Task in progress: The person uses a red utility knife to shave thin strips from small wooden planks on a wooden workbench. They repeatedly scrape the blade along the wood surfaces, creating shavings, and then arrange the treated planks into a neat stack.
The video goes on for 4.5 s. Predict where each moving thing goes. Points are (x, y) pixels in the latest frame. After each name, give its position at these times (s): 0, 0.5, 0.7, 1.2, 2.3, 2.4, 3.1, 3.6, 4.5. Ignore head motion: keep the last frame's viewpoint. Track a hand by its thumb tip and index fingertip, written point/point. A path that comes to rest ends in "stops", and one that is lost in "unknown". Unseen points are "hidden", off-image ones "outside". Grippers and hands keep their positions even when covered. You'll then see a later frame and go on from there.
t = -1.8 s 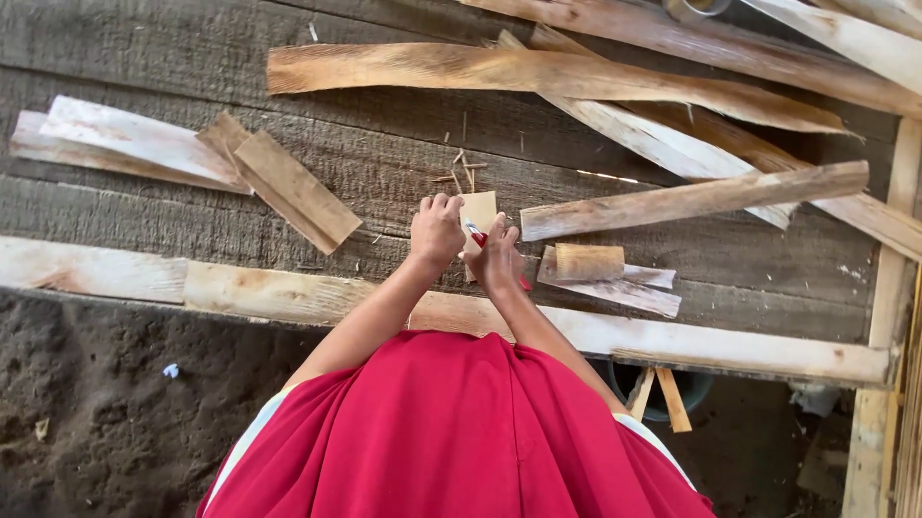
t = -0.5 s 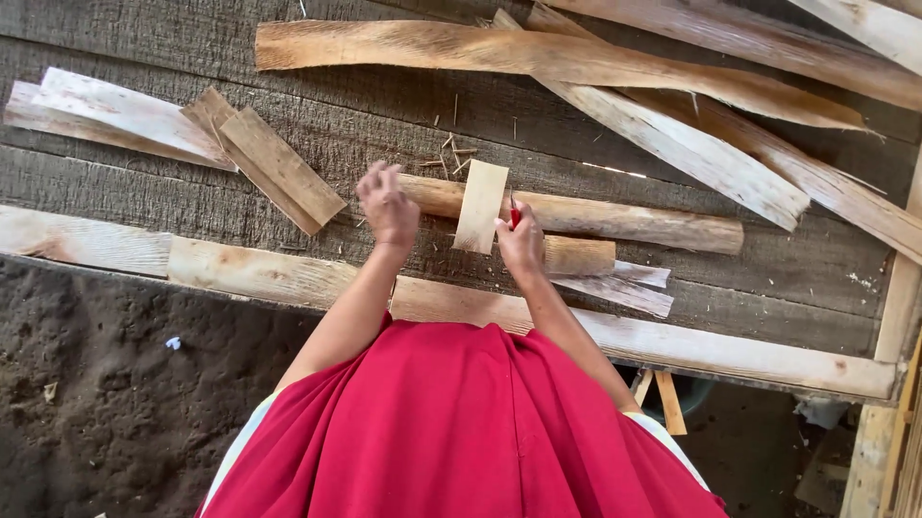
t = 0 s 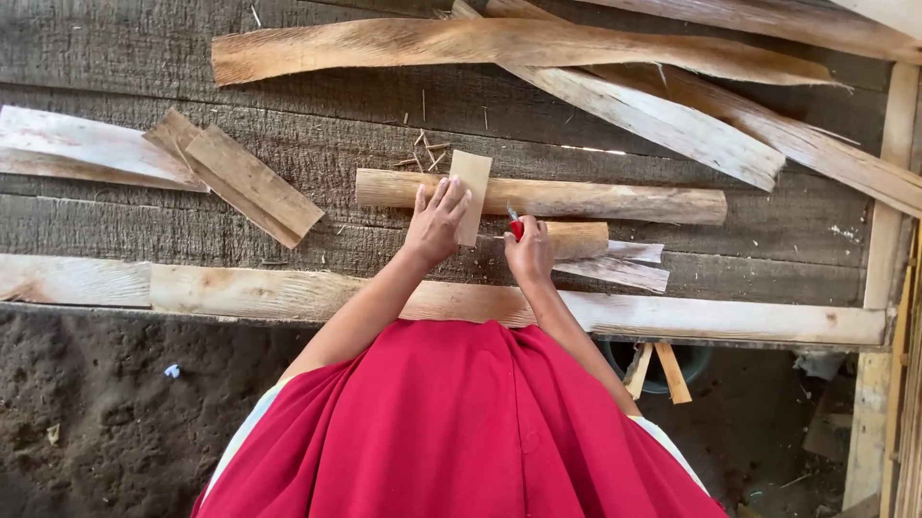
red utility knife: (517, 227) (520, 215) (528, 210) (537, 213) (517, 210) (520, 211) (523, 215) (530, 213) (520, 200)
small pale rectangular wooden block: (467, 196) (484, 203) (487, 201) (502, 199) (484, 199) stops
left hand: (450, 227)/(471, 195) (467, 226)/(482, 202) (474, 232)/(486, 201) (472, 229)/(487, 189) (480, 226)/(485, 191) stops
right hand: (507, 235)/(518, 226) (498, 222)/(505, 208) (511, 217)/(519, 209) (515, 218)/(524, 214) (500, 217)/(503, 213) (501, 216)/(506, 213) (505, 220)/(518, 210) (517, 213)/(528, 210) (512, 203)/(517, 206)

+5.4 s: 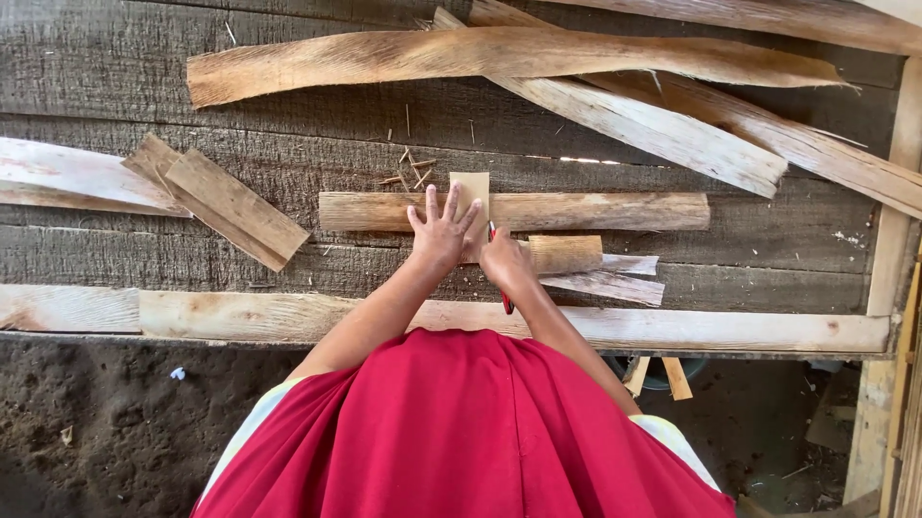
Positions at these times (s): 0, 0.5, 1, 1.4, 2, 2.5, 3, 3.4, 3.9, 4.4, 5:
red utility knife: (494, 242) (501, 220) (496, 219) (495, 255) (494, 210) (493, 241) (505, 214) (495, 217) (512, 262) (554, 245) (560, 244)
long curved brown wood strip: (514, 211) (514, 211) (514, 211) (514, 211) (514, 211) (514, 211) (514, 211) (514, 211) (514, 211) (521, 209) (565, 203)
right hand: (484, 251)/(490, 246) (493, 226)/(499, 227) (485, 234)/(494, 227) (491, 260)/(497, 257) (483, 219)/(490, 216) (485, 246)/(494, 243) (498, 223)/(505, 218) (485, 231)/(493, 227) (491, 261)/(501, 259) (570, 217)/(581, 225) (572, 218)/(580, 222)

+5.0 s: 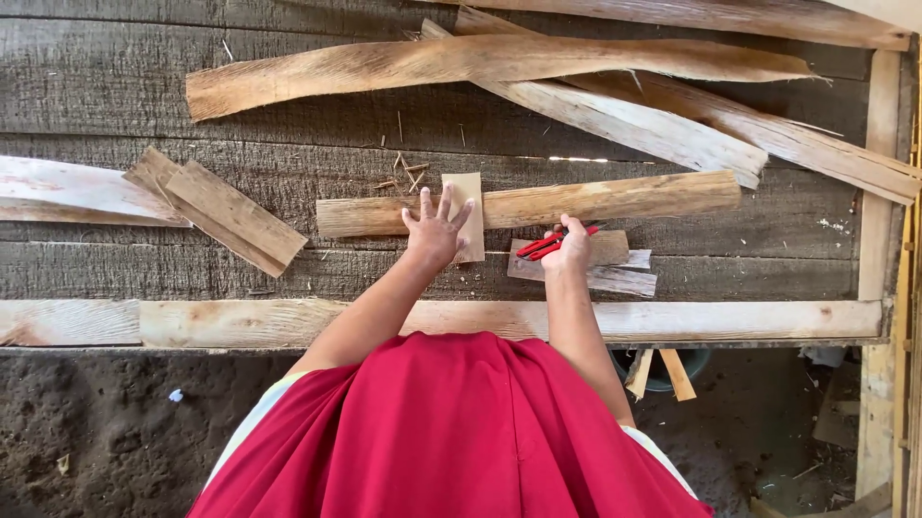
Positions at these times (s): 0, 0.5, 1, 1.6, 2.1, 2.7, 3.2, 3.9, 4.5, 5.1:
red utility knife: (552, 243) (527, 236) (537, 238) (504, 238) (520, 246) (563, 266) (544, 248) (562, 243) (527, 254) (568, 222)
small pale rectangular wooden block: (462, 217) (462, 217) (463, 217) (477, 199) (510, 199) (555, 225) (522, 215) (550, 208) (498, 221) (559, 194)
long curved brown wood strip: (555, 203) (602, 157) (606, 179) (607, 179) (607, 179) (600, 183) (464, 173) (443, 195) (418, 208) (409, 209)
short curved tan wood strip: hidden (387, 216) (387, 216) (380, 225) (318, 209) (298, 208) stops
left hand: (466, 242)/(469, 207) (466, 242)/(469, 206) (453, 235)/(460, 199) (428, 221)/(439, 205) (424, 219)/(435, 203) (495, 220)/(491, 206) (358, 192)/(349, 168) (418, 204)/(410, 168) (414, 212)/(412, 193) (425, 248)/(451, 204)
right hand: (562, 217)/(570, 221) (522, 200)/(537, 205) (512, 221)/(520, 230) (486, 229)/(494, 227) (510, 231)/(518, 225) (548, 254)/(559, 250) (527, 242)/(541, 234) (549, 241)/(558, 232) (510, 247)/(513, 237) (563, 221)/(570, 208)

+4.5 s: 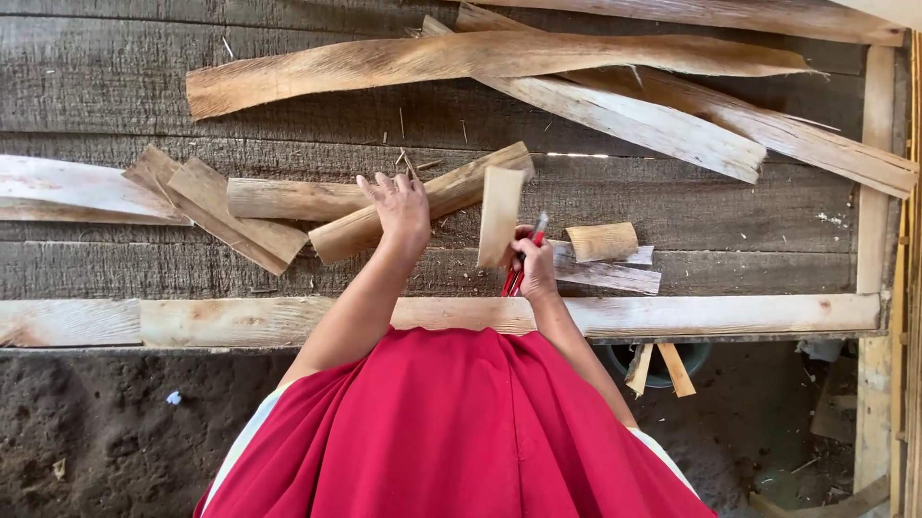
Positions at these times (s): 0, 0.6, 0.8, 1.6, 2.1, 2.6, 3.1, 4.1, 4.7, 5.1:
red utility knife: (530, 248) (572, 216) (497, 230) (534, 212) (492, 217) (475, 217) (342, 223) (236, 200) (186, 186) (177, 171)
small pale rectangular wooden block: (500, 216) (562, 188) stops
long curved brown wood strip: (422, 200) (413, 201) (414, 200) (413, 202) (415, 201) (366, 155) (167, 208) (74, 198) (75, 190) (69, 185)
short curved tan wood strip: (303, 200) (303, 200) (303, 200) (303, 200) (303, 200) (303, 200) (303, 200) (303, 200) (275, 217) (271, 217)
pair of short brown wood slats: (220, 211) (220, 211) (220, 211) (220, 211) (220, 211) (220, 211) (220, 211) (220, 211) (195, 204) (188, 204)
pair of whitish wood strips: (69, 191) (69, 191) (69, 191) (69, 191) (69, 191) (69, 191) (69, 191) (69, 191) (47, 184) (11, 152)
left hand: (417, 206)/(414, 187) (428, 241)/(454, 197) (444, 245)/(460, 206) (441, 243)/(457, 204) (428, 235)/(453, 189) (415, 233)/(422, 220) (311, 250)/(300, 236) (171, 215)/(164, 213) (159, 199)/(160, 213) (160, 204)/(154, 206)
right hand: (513, 241)/(516, 231) (566, 215)/(573, 202) (501, 239)/(494, 205) (526, 220)/(536, 206) (494, 228)/(491, 178) (462, 232)/(473, 186) (324, 240)/(330, 187) (234, 227)/(228, 193) (168, 219)/(183, 175) (169, 221)/(185, 179)

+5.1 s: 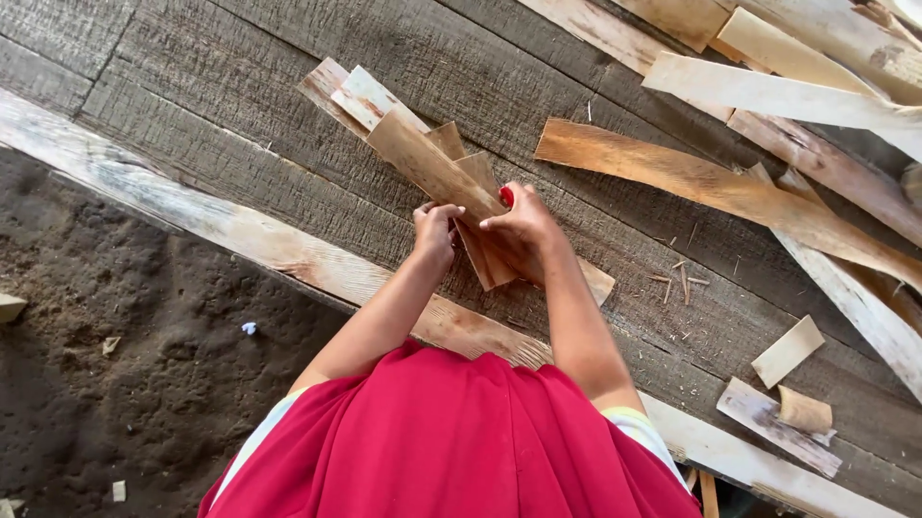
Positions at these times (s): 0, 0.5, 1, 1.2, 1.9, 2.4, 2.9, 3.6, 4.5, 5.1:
red utility knife: (507, 196) (470, 214) (356, 157) (285, 113) outside outside outside outside outside outside
long curved brown wood strip: (444, 178) (394, 193) (279, 144) (213, 95) outside outside outside outside outside outside
short curved tan wood strip: (579, 275) (559, 277) (466, 233) (403, 194) (232, 79) outside (160, 2) stops
pair of short brown wood slats: (475, 216) (444, 218) (351, 170) (295, 130) (133, 24) outside outside stops
pair of whitish wood strips: (367, 112) (313, 115) (190, 49) outside outside outside outside stops
left hand: (465, 210)/(439, 201) (445, 215)/(442, 212) (334, 168)/(332, 157) (255, 122)/(270, 121) (82, 16)/(109, 22) outside outside outside outside outside
right hand: (482, 234)/(500, 201) (448, 258)/(457, 212) (336, 199)/(359, 160) (269, 150)/(291, 115) (59, 17)/outside outside outside outside outside outside

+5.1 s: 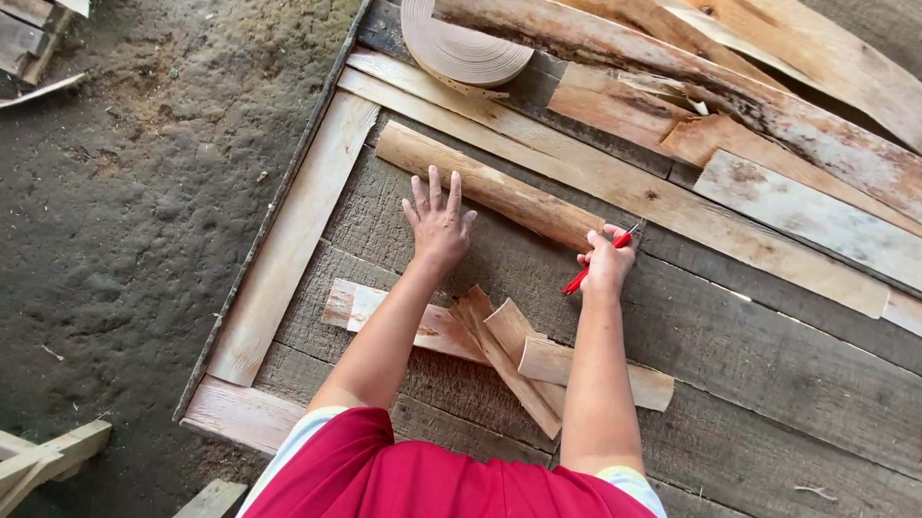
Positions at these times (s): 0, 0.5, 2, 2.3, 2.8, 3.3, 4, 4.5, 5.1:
red utility knife: (605, 255) (600, 240) (601, 239) (602, 239) (612, 251) (557, 318) (579, 356) (545, 326) (551, 330)
long curved brown wood strip: (493, 189) (481, 174) stops
short curved tan wood strip: (596, 374) (596, 374) (596, 374) (596, 374) (596, 374) (599, 371) (614, 407) (598, 381) (609, 381)
pair of short brown wood slats: (511, 357) (511, 357) (511, 357) (511, 357) (511, 357) (522, 364) (515, 366) (499, 356) (502, 391)
left hand: (475, 213)/(457, 174) (466, 197)/(452, 161) (469, 190)/(450, 155) (469, 191)/(450, 156) (464, 198)/(441, 158) (498, 314)/(499, 295) (482, 345)/(481, 345) (467, 356)/(465, 339) (484, 345)/(483, 334)
right hand: (592, 233)/(607, 230) (587, 218)/(599, 216) (583, 218)/(602, 213) (583, 218)/(601, 214) (596, 229)/(612, 224) (551, 345)/(552, 318) (572, 386)/(570, 374) (537, 347)/(535, 336) (539, 362)/(540, 339)

